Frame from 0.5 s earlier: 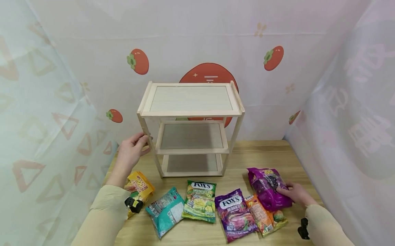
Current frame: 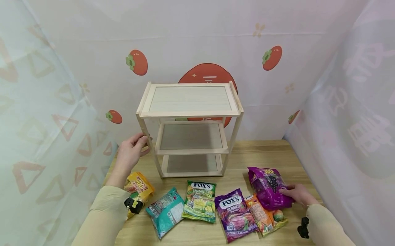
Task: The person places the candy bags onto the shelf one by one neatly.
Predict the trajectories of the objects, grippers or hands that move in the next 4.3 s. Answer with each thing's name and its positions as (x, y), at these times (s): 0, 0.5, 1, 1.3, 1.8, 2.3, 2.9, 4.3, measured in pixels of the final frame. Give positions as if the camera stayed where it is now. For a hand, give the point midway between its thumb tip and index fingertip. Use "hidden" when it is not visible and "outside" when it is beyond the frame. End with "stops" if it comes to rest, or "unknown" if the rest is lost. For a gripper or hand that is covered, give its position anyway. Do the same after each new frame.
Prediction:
purple grape candy bag: (270, 187) (270, 187) (270, 186) (270, 184) (270, 181) (274, 176) (274, 167) (277, 152)

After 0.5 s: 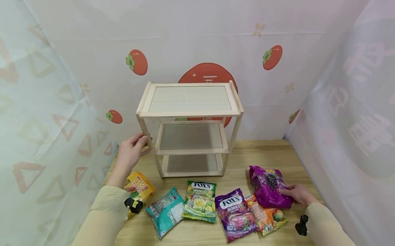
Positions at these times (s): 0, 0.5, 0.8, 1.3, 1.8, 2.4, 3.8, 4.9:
purple grape candy bag: (270, 186) (270, 186) (270, 184) (270, 181) (274, 176) (275, 167) (277, 152) (278, 145)

